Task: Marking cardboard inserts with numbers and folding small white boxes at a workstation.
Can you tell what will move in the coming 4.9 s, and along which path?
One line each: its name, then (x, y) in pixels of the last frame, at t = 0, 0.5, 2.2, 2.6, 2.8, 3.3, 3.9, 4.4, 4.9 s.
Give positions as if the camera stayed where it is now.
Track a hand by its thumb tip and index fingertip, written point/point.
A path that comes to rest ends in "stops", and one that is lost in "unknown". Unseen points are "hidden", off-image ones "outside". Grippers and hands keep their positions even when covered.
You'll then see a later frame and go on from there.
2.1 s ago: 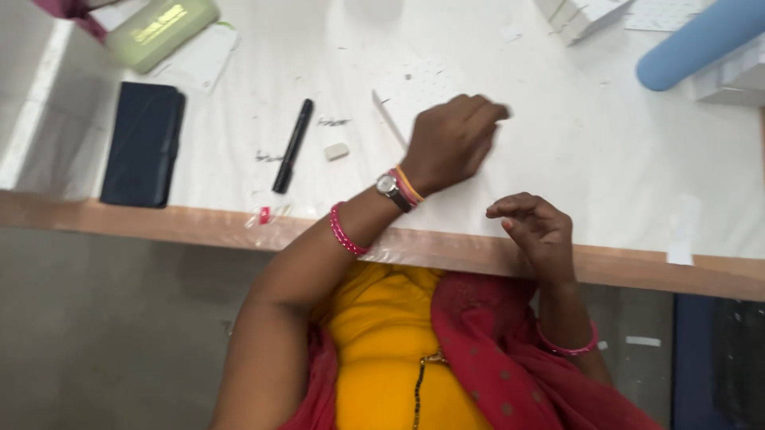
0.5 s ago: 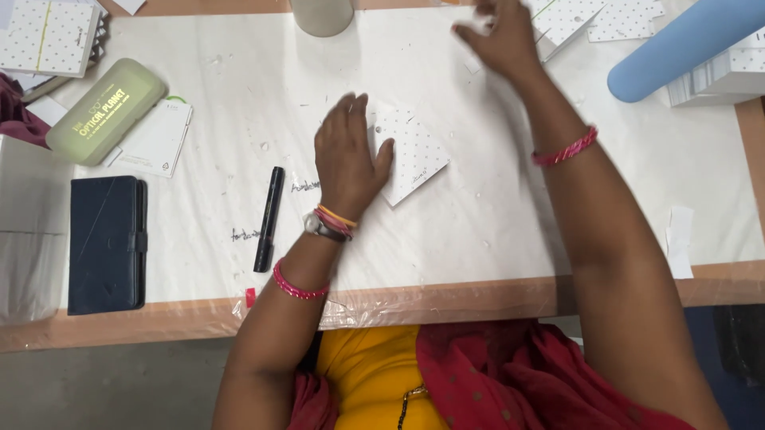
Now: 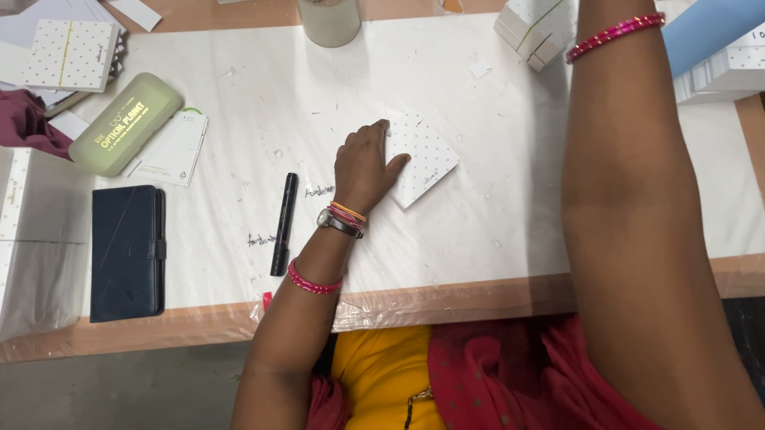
thick stack of white dotted cards: (421, 158) (421, 158) (421, 158) (421, 158) (421, 158) (421, 158) (421, 158) (406, 203) (415, 191)
smaller stack of white dotted cards: hidden hidden hidden hidden (503, 83) (413, 151) (423, 145) (414, 156) hidden
left hand: (406, 158)/(384, 121) (409, 158)/(387, 124) (416, 170)/(381, 110) (401, 157)/(377, 108) (391, 126)/(377, 96) (392, 144)/(370, 102) (388, 120)/(371, 119) (391, 156)/(374, 136) (392, 210)/(388, 147)

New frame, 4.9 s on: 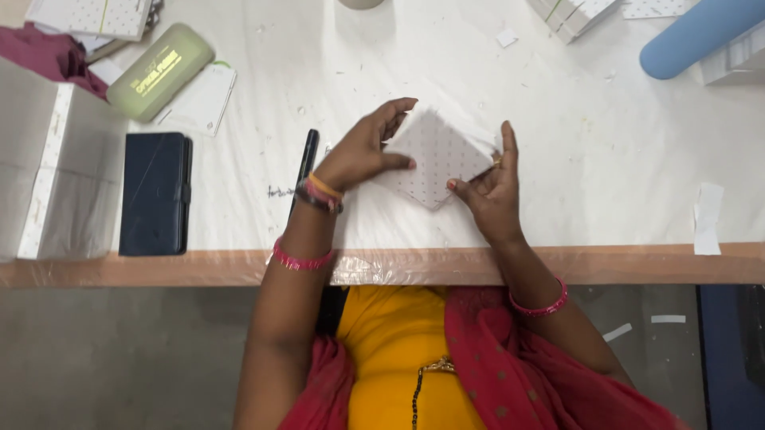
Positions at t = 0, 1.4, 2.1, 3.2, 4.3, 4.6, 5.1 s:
thick stack of white dotted cards: (438, 158) (433, 190) (434, 182) (435, 159) (425, 164) stops
left hand: (414, 170)/(415, 111) (417, 218)/(392, 152) (414, 206)/(408, 140) (405, 184)/(393, 124) (405, 186)/(398, 128) (419, 195)/(388, 123) (412, 206)/(382, 162)
right hand: (451, 182)/(502, 128) (439, 215)/(469, 166) (444, 213)/(470, 162) (443, 188)/(481, 145) (436, 183)/(426, 141) stops

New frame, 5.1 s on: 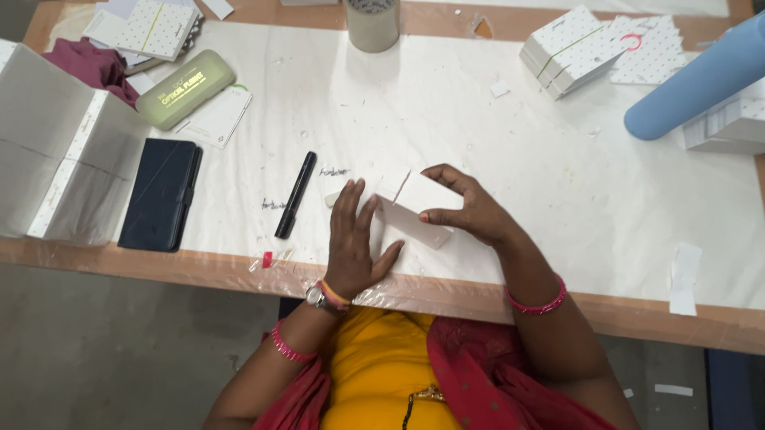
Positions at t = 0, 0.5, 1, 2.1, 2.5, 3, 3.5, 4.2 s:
left hand: (401, 243)/(373, 197) (377, 222)/(346, 176) (419, 251)/(396, 205) (426, 248)/(401, 214) (431, 251)/(407, 206) (435, 259)/(406, 207) (439, 246)/(403, 199) (434, 249)/(405, 202)

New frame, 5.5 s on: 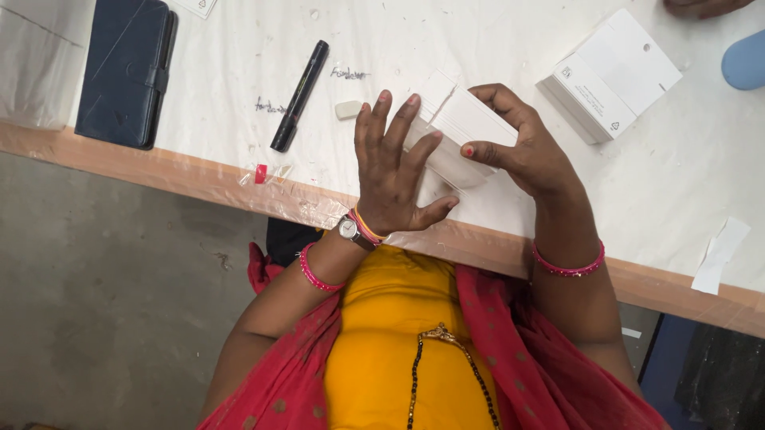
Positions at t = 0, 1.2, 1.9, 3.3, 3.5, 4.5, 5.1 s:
left hand: (460, 195)/(434, 133) (448, 191)/(431, 137) (447, 188)/(429, 136) (445, 188)/(430, 134) (448, 186)/(437, 125) stops

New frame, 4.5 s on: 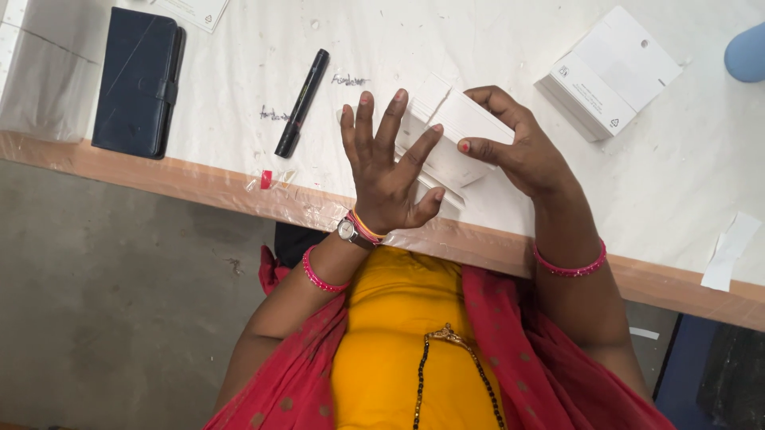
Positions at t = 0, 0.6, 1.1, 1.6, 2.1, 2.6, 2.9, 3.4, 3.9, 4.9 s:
left hand: (445, 183)/(438, 125) (450, 182)/(430, 141) (447, 184)/(436, 126) (447, 185)/(438, 126) (447, 183)/(438, 127) (448, 182)/(439, 125) (447, 181)/(432, 131) stops
right hand: (460, 149)/(457, 106) (468, 143)/(464, 108) (464, 146)/(459, 111) (468, 141)/(461, 110) (465, 140)/(461, 109) (467, 139)/(461, 109) stops

